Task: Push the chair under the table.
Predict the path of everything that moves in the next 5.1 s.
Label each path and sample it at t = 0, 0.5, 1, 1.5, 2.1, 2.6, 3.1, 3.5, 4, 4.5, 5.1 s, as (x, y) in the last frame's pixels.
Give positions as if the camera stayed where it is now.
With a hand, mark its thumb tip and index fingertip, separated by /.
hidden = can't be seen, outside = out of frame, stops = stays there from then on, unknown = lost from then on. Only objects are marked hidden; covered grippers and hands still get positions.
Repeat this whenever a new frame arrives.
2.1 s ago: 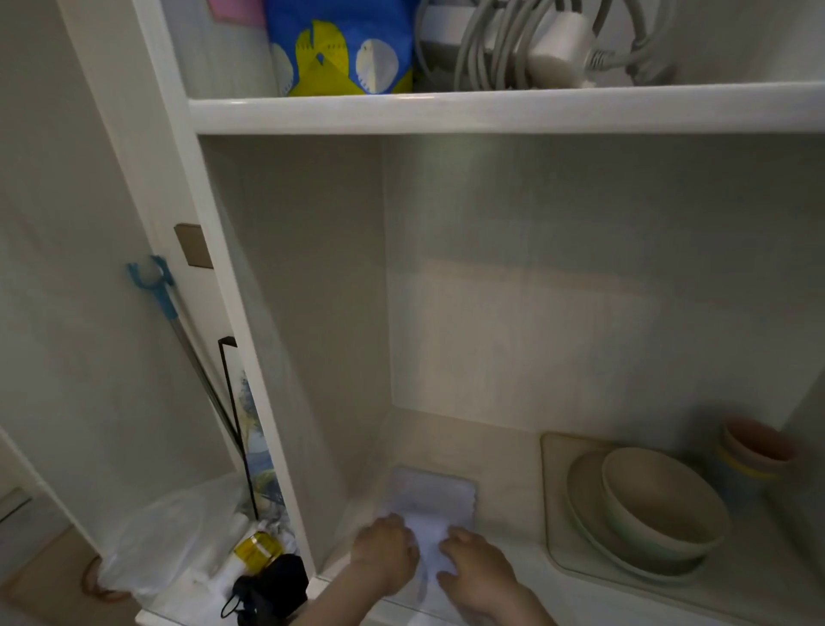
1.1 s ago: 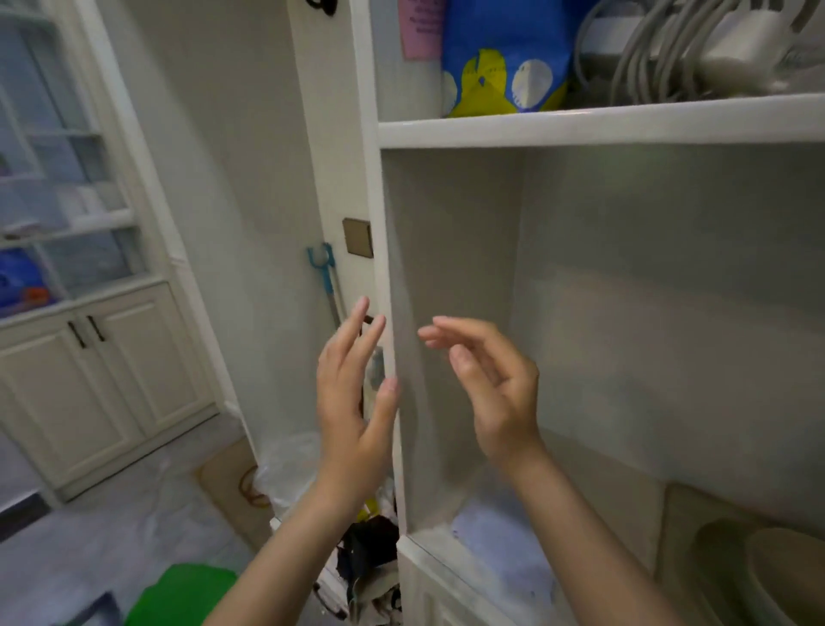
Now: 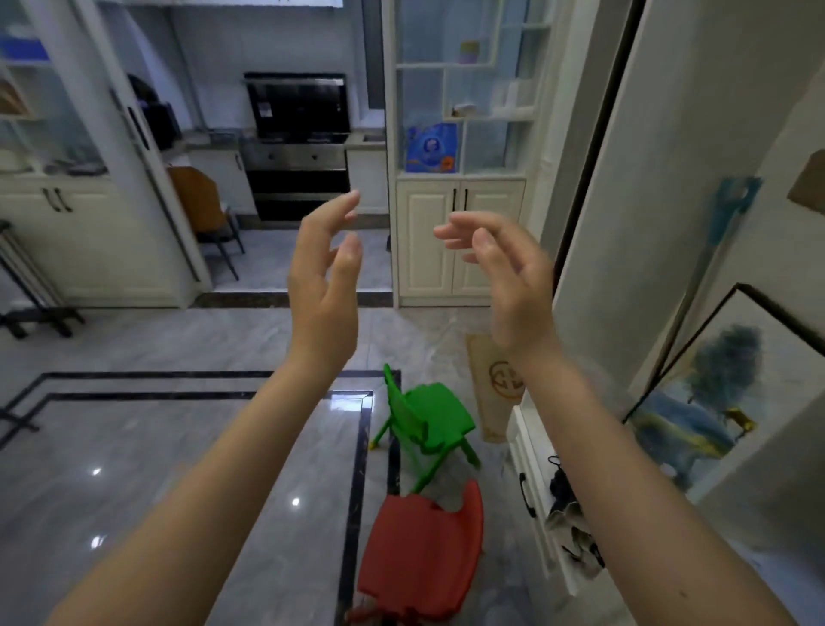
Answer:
left hand: (350, 233)/(354, 199) (194, 366)/(184, 318) outside unknown
right hand: (476, 233)/(450, 216) (304, 303)/(272, 299) outside outside outside outside outside outside outside outside outside

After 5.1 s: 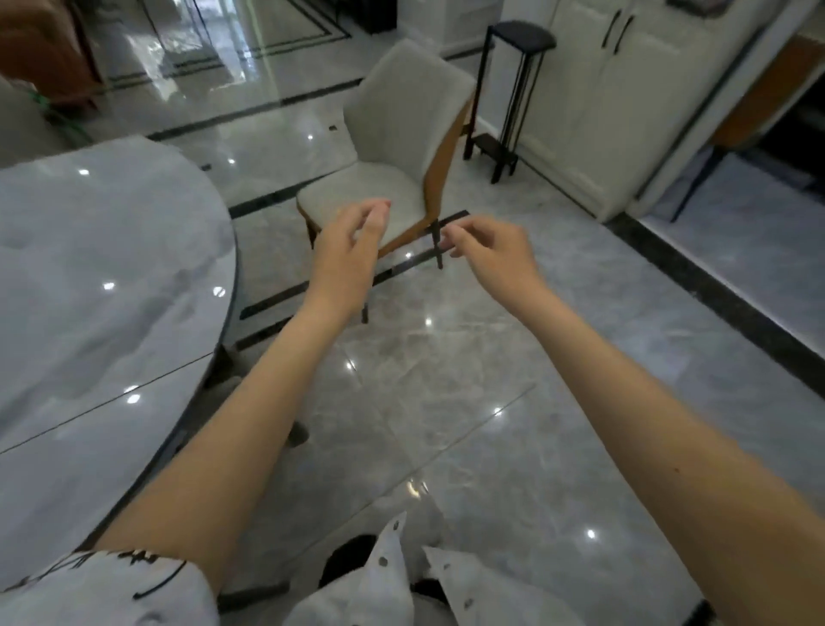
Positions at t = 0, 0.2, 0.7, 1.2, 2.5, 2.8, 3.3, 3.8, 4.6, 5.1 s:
grey and orange dining chair: (393, 161) (393, 161) (393, 161) (393, 161) (393, 161) (396, 159) (381, 172) (316, 195) (265, 216) (262, 207)
left hand: (382, 207)/(398, 203) (470, 140)/(483, 143) outside/(537, 5) outside (453, 16)/(446, 24) (464, 53)/(455, 59) (441, 74)/(435, 81) (365, 101)/(356, 111) (283, 134)/(271, 145) (272, 136)/(260, 155)
right hand: (447, 225)/(438, 238) (520, 161)/(511, 172) (567, 18)/(558, 29) outside (437, 4)/(432, 11) (437, 36)/(419, 36) (409, 59)/(397, 65) (336, 84)/(322, 89) (255, 114)/(240, 121) (247, 106)/(232, 119)

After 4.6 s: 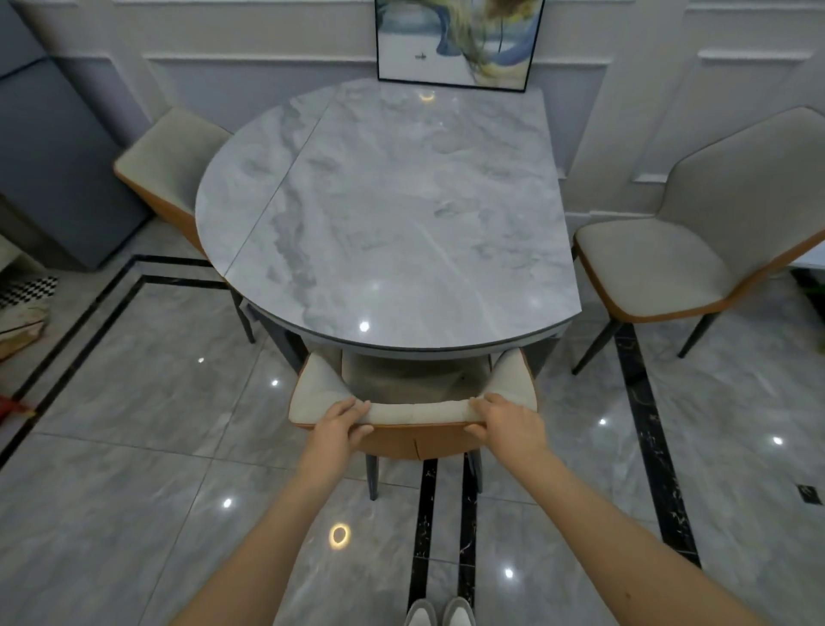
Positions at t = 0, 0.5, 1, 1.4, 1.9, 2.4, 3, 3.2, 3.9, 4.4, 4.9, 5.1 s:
grey and orange dining chair: (415, 410) (409, 403) (472, 392) stops
left hand: (368, 425)/(366, 402) (366, 403)/(351, 375) outside unknown
right hand: (466, 421)/(472, 398) (444, 398)/(460, 381) outside unknown

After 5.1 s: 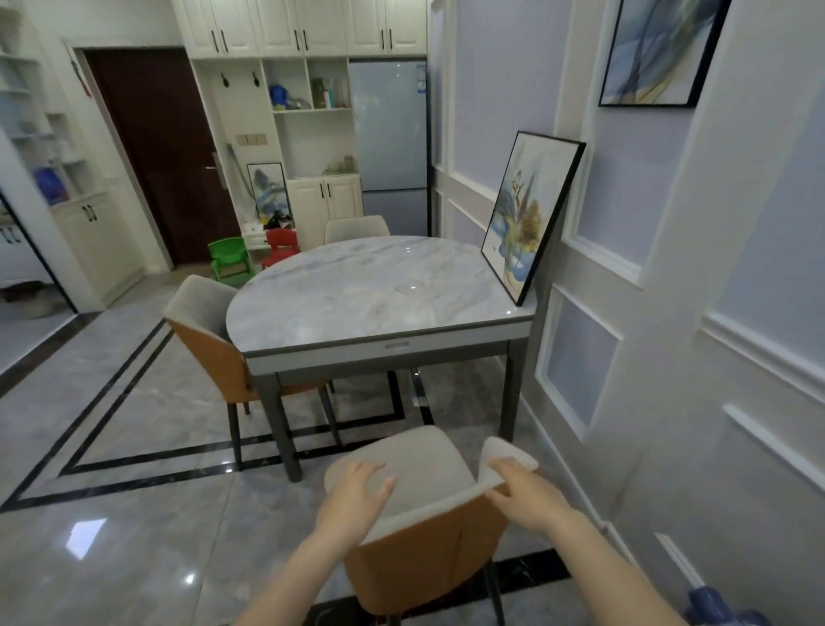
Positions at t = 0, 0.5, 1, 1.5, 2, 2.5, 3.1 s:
grey and orange dining chair: (419, 519) (424, 501) (411, 486) (393, 445) (398, 414) (405, 392) (403, 382)
left hand: (394, 473)/(384, 457) (403, 520)/(396, 496) (384, 488)/(371, 489) (351, 430)/(344, 434) (362, 387)/(358, 392) (370, 355)/(364, 363) (373, 339)/(369, 344)
right hand: (484, 487)/(481, 457) (485, 513)/(478, 482) (461, 477)/(452, 457) (419, 423)/(417, 415) (422, 378)/(422, 377) (425, 345)/(423, 348) (421, 338)/(421, 338)

